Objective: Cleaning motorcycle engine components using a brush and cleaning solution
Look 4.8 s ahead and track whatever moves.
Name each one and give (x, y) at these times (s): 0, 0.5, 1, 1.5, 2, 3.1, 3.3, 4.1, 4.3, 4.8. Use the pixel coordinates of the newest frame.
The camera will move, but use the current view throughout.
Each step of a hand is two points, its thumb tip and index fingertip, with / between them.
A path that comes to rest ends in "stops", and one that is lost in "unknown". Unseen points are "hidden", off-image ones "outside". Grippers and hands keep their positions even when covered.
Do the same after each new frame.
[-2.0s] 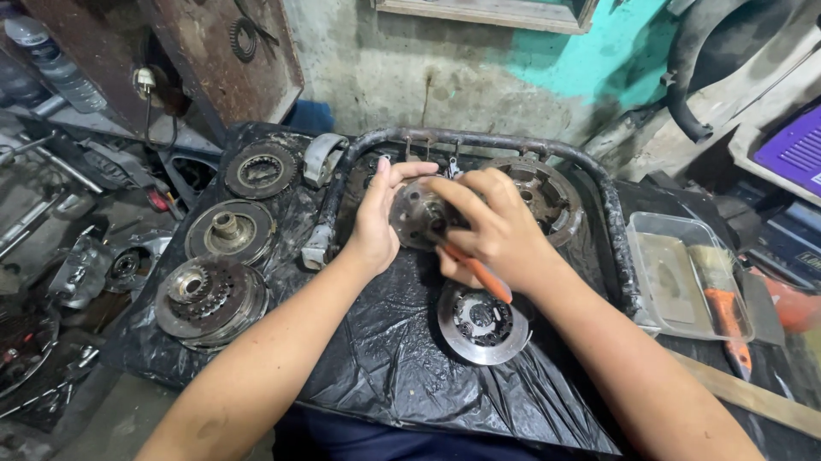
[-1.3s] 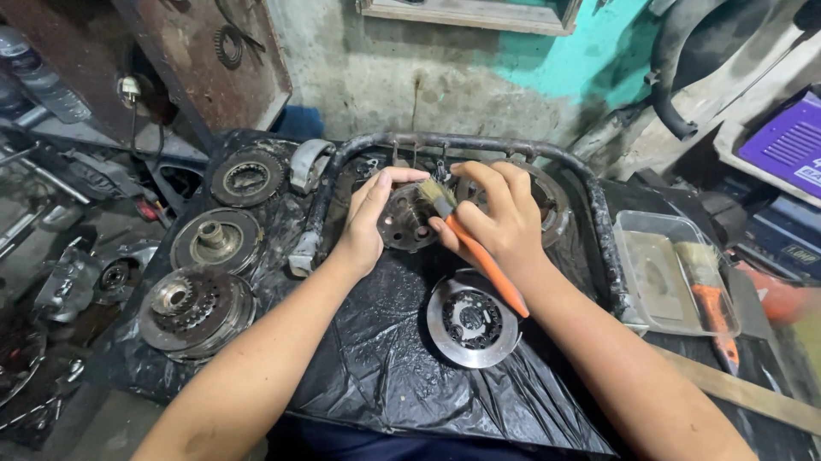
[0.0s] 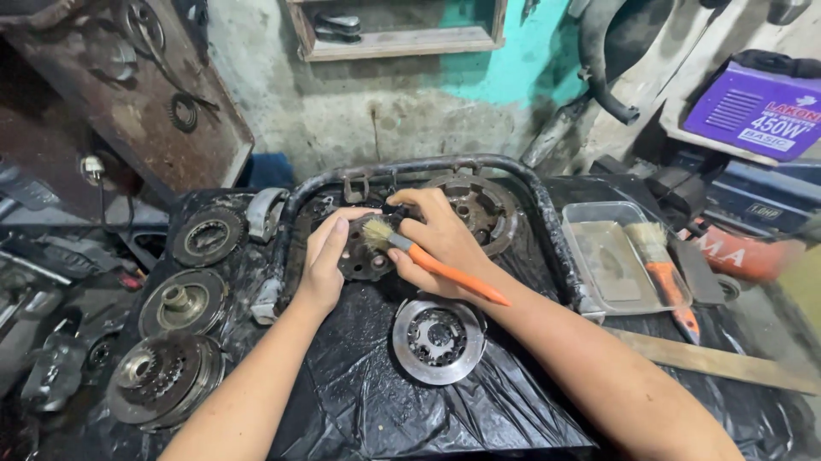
orange-handled paintbrush: (434, 264) (445, 252) (450, 246) (478, 206) (513, 225) (532, 245) (535, 238) (548, 214) (547, 212) (523, 226)
perforated metal hub plate: (367, 251) (376, 250) (378, 249) (389, 227) (426, 214) (439, 217) (446, 216) (437, 209) (427, 200) (432, 208)
left hand: (342, 219)/(376, 212) (364, 227)/(380, 218) (366, 223)/(380, 221) (363, 202)/(372, 197) (394, 181)/(408, 180) (429, 204)/(425, 184) (438, 215)/(440, 194) (421, 208)/(422, 189) (413, 199)/(412, 179) (417, 205)/(418, 184)
right hand: (389, 250)/(411, 245) (396, 240)/(417, 243) (404, 231)/(429, 227) (428, 193)/(451, 197) (466, 202)/(476, 203) (480, 210)/(504, 205) (481, 213)/(503, 201) (500, 204)/(501, 192) (500, 202)/(502, 187) (478, 224)/(482, 210)

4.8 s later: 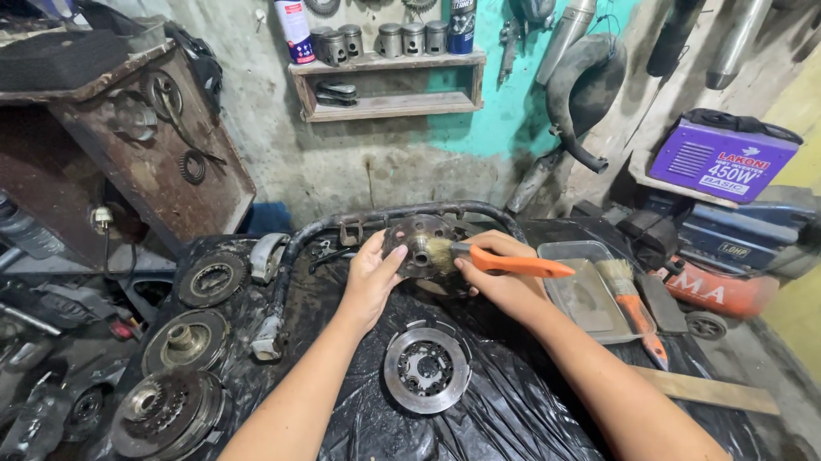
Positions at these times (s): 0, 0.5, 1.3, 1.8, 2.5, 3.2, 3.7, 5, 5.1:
orange-handled paintbrush: (498, 262) (502, 261) (491, 270) (504, 268) (451, 295) (433, 315) (474, 279) (456, 308) (468, 301)
left hand: (405, 246)/(406, 228) (407, 247)/(410, 231) (406, 249)/(406, 238) (408, 252)/(415, 236) (385, 240)/(411, 238) (388, 241)/(406, 237) (397, 244)/(408, 239) (396, 237)/(410, 236) (394, 235)/(408, 236)
right hand: (458, 261)/(461, 249) (462, 252)/(465, 245) (456, 267)/(456, 262) (466, 250)/(469, 234) (428, 277)/(423, 262) (409, 298)/(404, 284) (448, 272)/(444, 248) (428, 285)/(442, 284) (439, 285)/(457, 283)

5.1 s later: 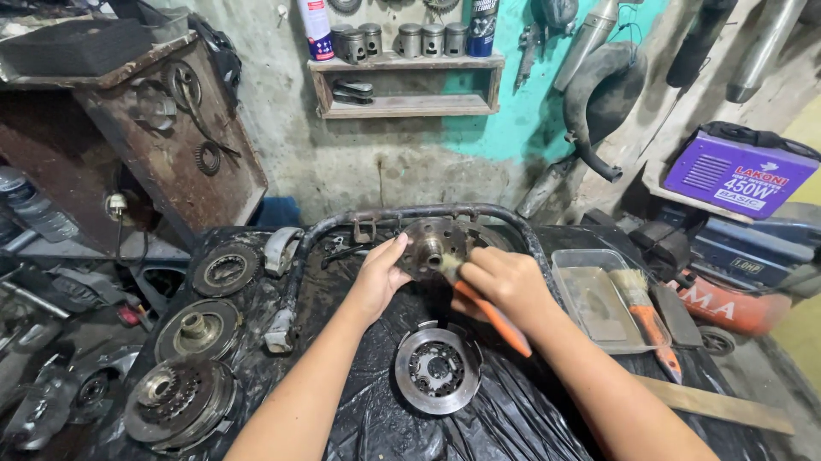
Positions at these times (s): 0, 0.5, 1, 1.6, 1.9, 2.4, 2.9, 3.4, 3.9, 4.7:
orange-handled paintbrush: (484, 305) (478, 271) (437, 308) (472, 286) (496, 276) (517, 255) (516, 253) (509, 259) (504, 263) (512, 247)
right hand: (456, 287)/(473, 286) (454, 256)/(453, 246) (423, 289)/(418, 274) (460, 275)/(459, 258) (467, 265)/(462, 243) (482, 243)/(487, 231) (479, 242)/(486, 237) (469, 252)/(478, 247) (458, 267)/(462, 267) (477, 248)/(481, 239)

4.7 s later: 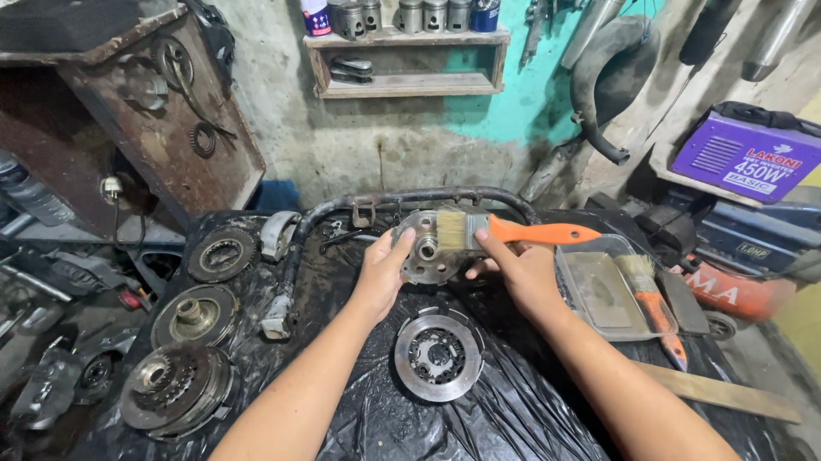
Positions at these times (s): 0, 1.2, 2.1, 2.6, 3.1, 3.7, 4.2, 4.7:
orange-handled paintbrush: (516, 232) (509, 248) (501, 274) (485, 279) (501, 265) (504, 257) (478, 270) (488, 272)
right hand: (479, 232)/(483, 223) (465, 242)/(475, 242) (453, 259)/(453, 243) (450, 264)/(445, 251) (467, 249)/(464, 236) (469, 263)/(471, 263) (450, 279)/(450, 267) (453, 280)/(451, 268)

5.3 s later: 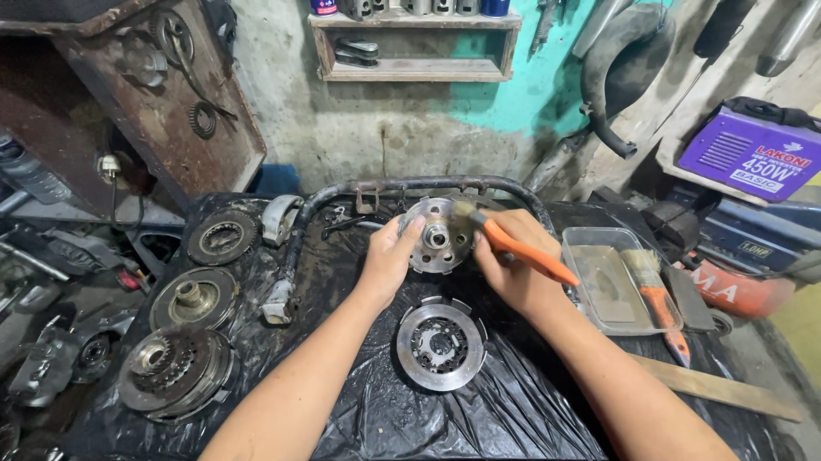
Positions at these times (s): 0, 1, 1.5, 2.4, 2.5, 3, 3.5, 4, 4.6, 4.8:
orange-handled paintbrush: (513, 246) (507, 248) (506, 255) (511, 256) (514, 251) (522, 246) (522, 245) (515, 252) (517, 255) (561, 243)
perforated metal hub plate: (437, 236) (437, 236) (438, 236) (439, 238) (439, 238) (438, 238) (439, 237) (438, 237) (424, 230) (411, 243)
right hand: (473, 233)/(475, 221) (460, 252)/(466, 248) (455, 257)/(458, 247) (462, 255)/(462, 243) (470, 248)/(472, 243) (473, 234)/(484, 237) (477, 232)/(483, 234) (469, 250)/(477, 241) (467, 256)/(473, 248) (511, 223)/(517, 218)

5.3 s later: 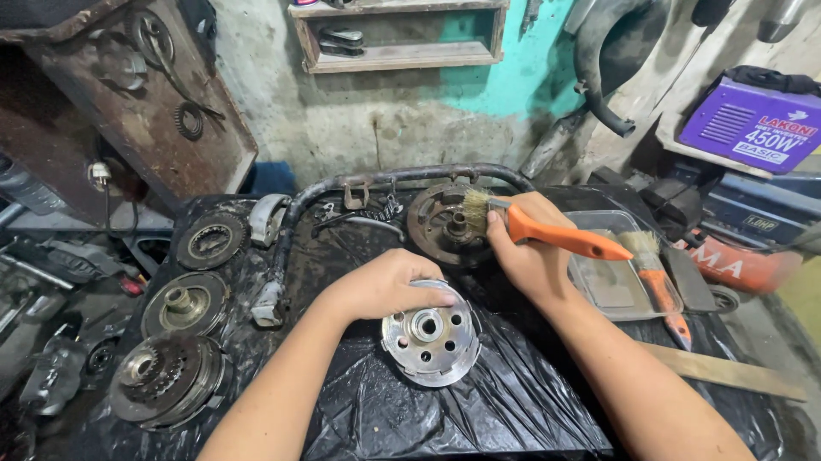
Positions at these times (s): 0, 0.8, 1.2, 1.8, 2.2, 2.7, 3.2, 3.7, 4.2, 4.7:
orange-handled paintbrush: (544, 232) (540, 231) (537, 233) (530, 235) (528, 235) (528, 235) (528, 236) (546, 226) (589, 220) (569, 209)
perforated metal hub plate: (427, 328) (433, 335) (438, 340) (442, 340) (443, 341) (443, 340) (432, 336) (448, 334) (520, 330) (518, 314)
shiny metal clutch ring: (435, 351) (438, 351) (441, 350) (444, 347) (445, 348) (446, 347) (435, 342) (450, 339) (522, 336) (515, 324)
left hand: (451, 301)/(442, 299) (408, 396)/(461, 297) (423, 397)/(475, 309) (436, 401)/(482, 313) (429, 399)/(485, 320) (424, 410)/(479, 319) (412, 389)/(463, 312) (433, 389)/(467, 315) (503, 371)/(541, 306) (367, 206)/(352, 203)
right hand: (489, 212)/(497, 220) (489, 214)/(493, 220) (488, 214)/(501, 233) (481, 220)/(497, 237) (479, 220)/(498, 240) (479, 221)/(497, 239) (480, 222)/(495, 237) (495, 206)/(508, 225) (528, 191)/(537, 196) (519, 193)/(530, 202)

